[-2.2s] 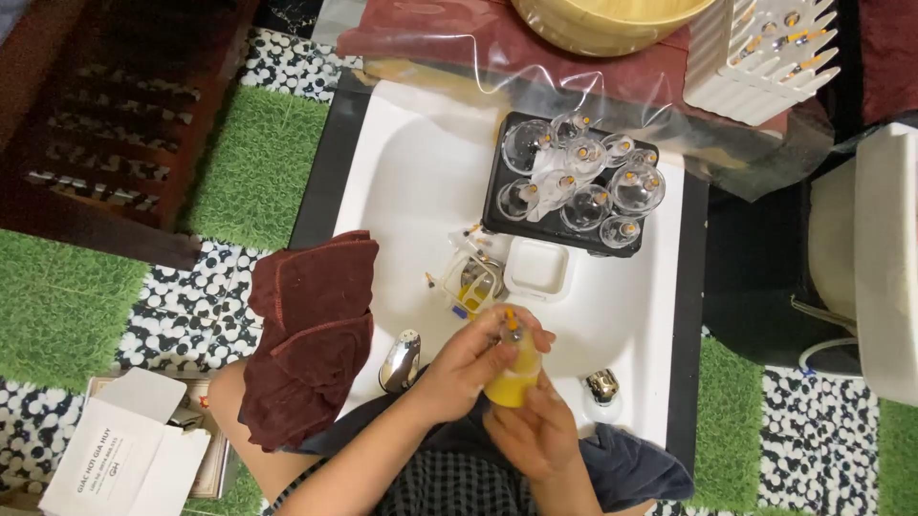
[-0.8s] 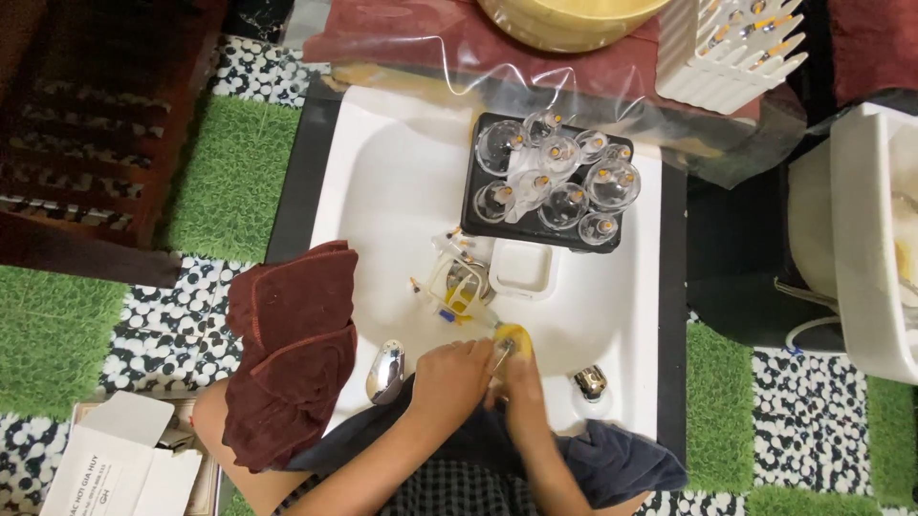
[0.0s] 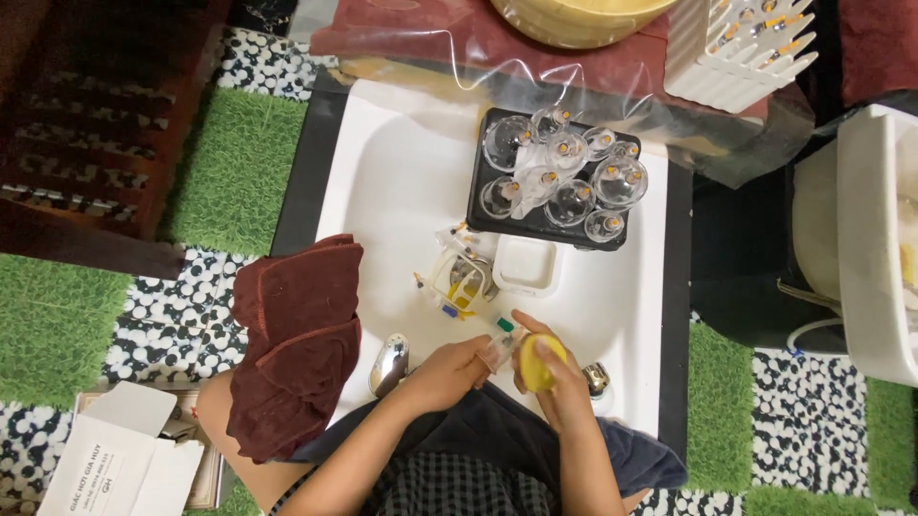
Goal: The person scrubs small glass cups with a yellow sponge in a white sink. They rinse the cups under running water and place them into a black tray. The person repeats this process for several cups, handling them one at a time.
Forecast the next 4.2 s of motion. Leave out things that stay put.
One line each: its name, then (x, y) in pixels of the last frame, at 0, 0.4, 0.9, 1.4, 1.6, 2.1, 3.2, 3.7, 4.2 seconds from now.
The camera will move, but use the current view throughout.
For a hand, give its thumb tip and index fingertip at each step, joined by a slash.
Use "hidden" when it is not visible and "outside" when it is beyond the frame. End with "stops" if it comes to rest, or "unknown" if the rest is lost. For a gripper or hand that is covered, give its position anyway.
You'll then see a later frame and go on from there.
yellow sponge: (541, 360) (552, 325) (583, 233) (559, 241) (546, 241) (540, 235) (480, 304) (481, 290) (498, 350)
small clear cupping cup: (498, 351) (503, 327) (541, 230) (538, 217) stops
large clear cupping cup: (446, 285) (446, 285) (446, 285) (446, 285) (446, 285) (446, 285) (446, 285) (469, 265) (462, 294)
left hand: (486, 353)/(492, 374) (508, 323)/(508, 346) (504, 270)/(523, 280) (512, 273)/(524, 271) (512, 259)/(528, 256) (492, 276)/(505, 273) (397, 325)/(405, 321) (396, 325)/(407, 320) (444, 280)/(473, 280)
right hand: (538, 341)/(516, 312) (526, 319)/(525, 312) (564, 236)/(578, 229) (543, 240)/(566, 238) (532, 234)/(547, 236) (534, 231)/(547, 233) (481, 288)/(481, 285) (477, 272)/(487, 277) (501, 331)/(488, 307)

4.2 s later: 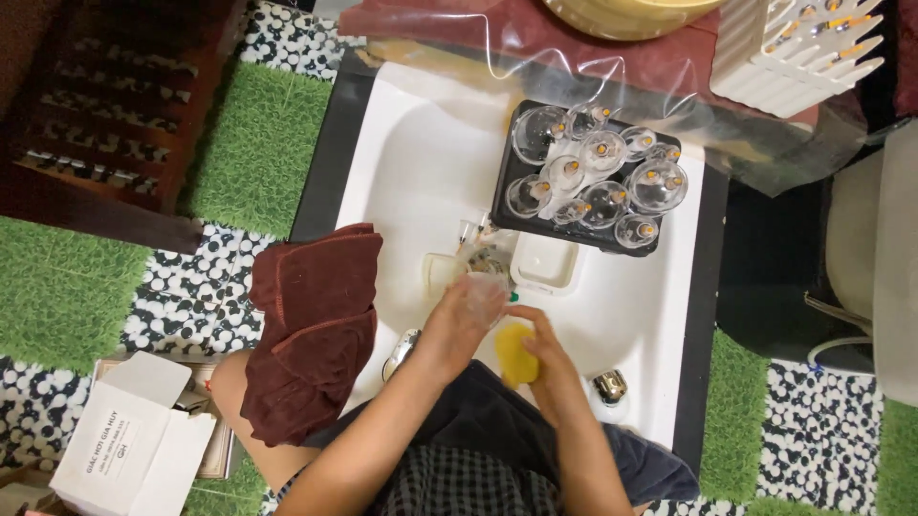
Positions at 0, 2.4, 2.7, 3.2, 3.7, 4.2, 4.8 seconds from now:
yellow sponge: (516, 353) hidden (563, 408) (549, 423) (506, 393) (541, 372) (527, 390)
large clear cupping cup: (485, 295) outside (602, 422) (573, 475) (559, 445) (529, 441) (553, 407)
left hand: (465, 277)/(493, 278) (596, 489)/(610, 403) (556, 453)/(586, 337) (561, 473)/(599, 419) (555, 447)/(561, 374) (550, 411)/(546, 348) (527, 424)/(530, 337)

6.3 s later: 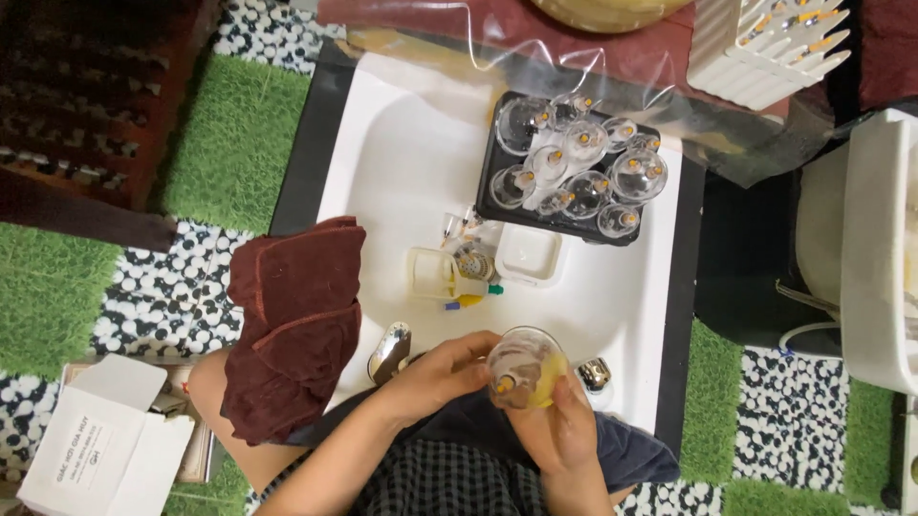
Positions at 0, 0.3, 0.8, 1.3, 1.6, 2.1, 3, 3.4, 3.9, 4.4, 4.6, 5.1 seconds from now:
yellow sponge: (549, 378) (582, 344) (524, 323) (527, 338) (539, 310) (554, 315) (546, 343) (575, 356) (552, 331) (583, 321) (713, 244) (658, 173)
large clear cupping cup: (525, 367) (490, 341) (524, 350) (531, 364) (535, 316) (530, 301) (483, 309) (517, 325) (505, 302) (549, 308) (683, 218) (642, 164)
left hand: (489, 367)/(517, 348) (474, 352)/(482, 336) (519, 382)/(536, 379) (508, 376)/(521, 383) (528, 346)/(539, 334) (532, 334)/(543, 317) (471, 312)/(478, 313) (490, 315)/(511, 331) (474, 295)/(492, 303) (495, 302)/(513, 303) (460, 296)/(480, 295) (452, 307)/(469, 305)
right hand: (557, 378)/(517, 343) (577, 342)/(582, 342) (551, 309)/(505, 299) (540, 333)/(505, 326) (570, 299)/(542, 296) (567, 304)/(536, 290) (550, 307)/(532, 298) (547, 337)/(548, 335) (510, 332)/(533, 287) (519, 327)/(563, 269) (630, 234)/(704, 188) (613, 185)/(657, 134)

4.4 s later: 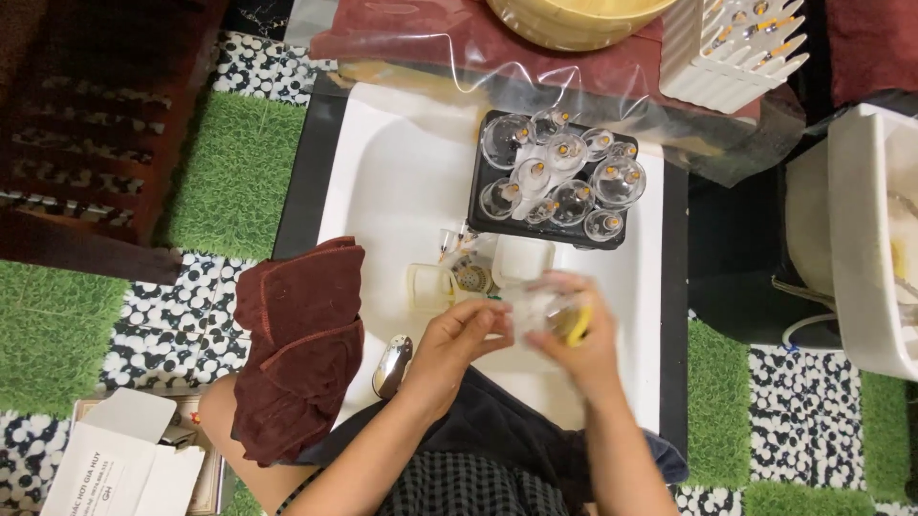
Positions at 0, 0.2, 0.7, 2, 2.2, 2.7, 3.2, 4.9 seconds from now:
yellow sponge: (575, 322) (691, 241) (637, 178) hidden hidden (498, 322) (531, 344) (506, 380)
large clear cupping cup: (542, 312) (660, 218) (621, 171) stops
clear cupping cup with orange tip: (472, 268) (472, 268) (472, 268) (472, 268) (468, 259) (465, 267) (446, 299) hidden
left hand: (490, 310)/(508, 310) (456, 307)/(476, 304) (450, 318)/(466, 315) (384, 321)/(399, 314) (377, 326)/(393, 321) (440, 317)/(423, 289) (436, 272)/(462, 286) (551, 404)/(536, 352)
right hand: (515, 332)/(553, 274) (613, 237)/(678, 189) (596, 192)/(632, 142) (475, 300)/(488, 270) (483, 287)/(501, 267) (488, 296)/(488, 299) (517, 355)/(514, 325) (509, 414)/(508, 396)

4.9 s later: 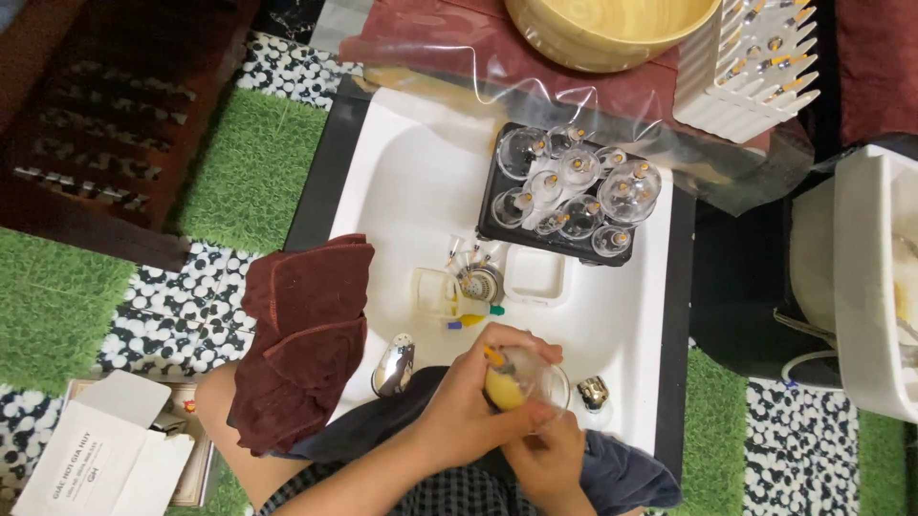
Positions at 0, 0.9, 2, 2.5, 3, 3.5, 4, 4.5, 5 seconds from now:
yellow sponge: (505, 387) (495, 415) (529, 379) (549, 367) (550, 372) (580, 371) (522, 392) (502, 403) (530, 386)
clear cupping cup with orange tip: (526, 383) (500, 409) (532, 378) (541, 378) (557, 373) (495, 330) (521, 377) (524, 347) (519, 377)
left hand: (552, 409)/(540, 356) (503, 449)/(531, 388) (557, 395)/(549, 353) (528, 388)/(537, 322) (556, 392)/(551, 326) (494, 327)/(494, 306) (518, 386)/(513, 380) (535, 342)/(537, 354) (518, 350)/(500, 359)
right hand: (506, 421)/(506, 404) (527, 451)/(502, 404) (517, 402)/(511, 368) (549, 406)/(560, 372) (551, 401)/(556, 372) (597, 374)/(588, 352) (518, 401)/(515, 380) (490, 413)/(493, 398) (529, 364)/(499, 340)

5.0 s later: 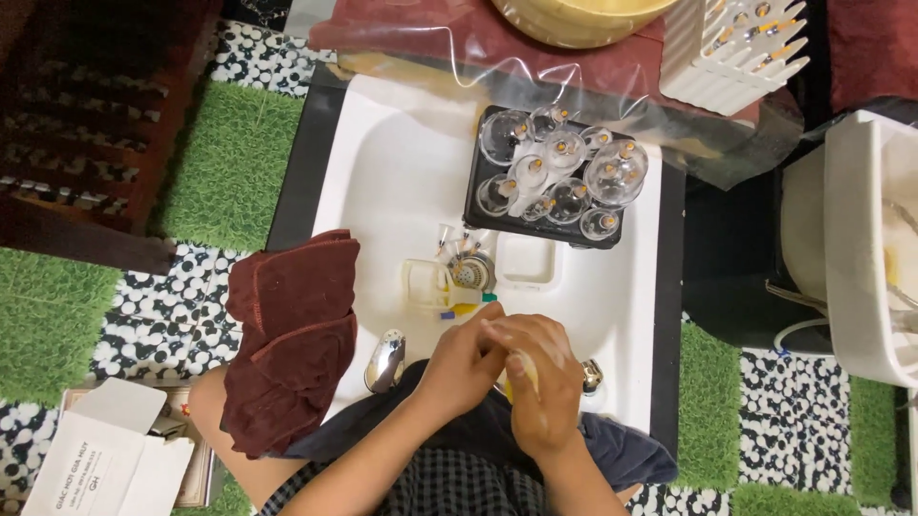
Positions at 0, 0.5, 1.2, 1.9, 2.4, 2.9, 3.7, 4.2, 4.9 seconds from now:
yellow sponge: (521, 376) (518, 328) (523, 382) (491, 349) (508, 407) (522, 336) (531, 340) (538, 335) (515, 279)
clear cupping cup with orange tip: (511, 365) (506, 352) (497, 349) (496, 376) (512, 408) (510, 338) (486, 351) (456, 334) (440, 278)
left hand: (509, 339)/(491, 348) (511, 337)/(528, 338) (520, 346)/(513, 355) (492, 368)/(499, 367) (518, 355)/(524, 352) (496, 329)/(511, 309) (495, 343)/(489, 357) (467, 328)/(466, 338) (428, 295)/(459, 284)
right hand: (518, 354)/(488, 331) (495, 320)/(485, 305) (537, 348)/(527, 354) (506, 367)/(490, 334) (491, 362)/(489, 392) (514, 330)/(513, 308) (550, 320)/(522, 316) (503, 328)/(503, 322) (501, 285)/(494, 277)

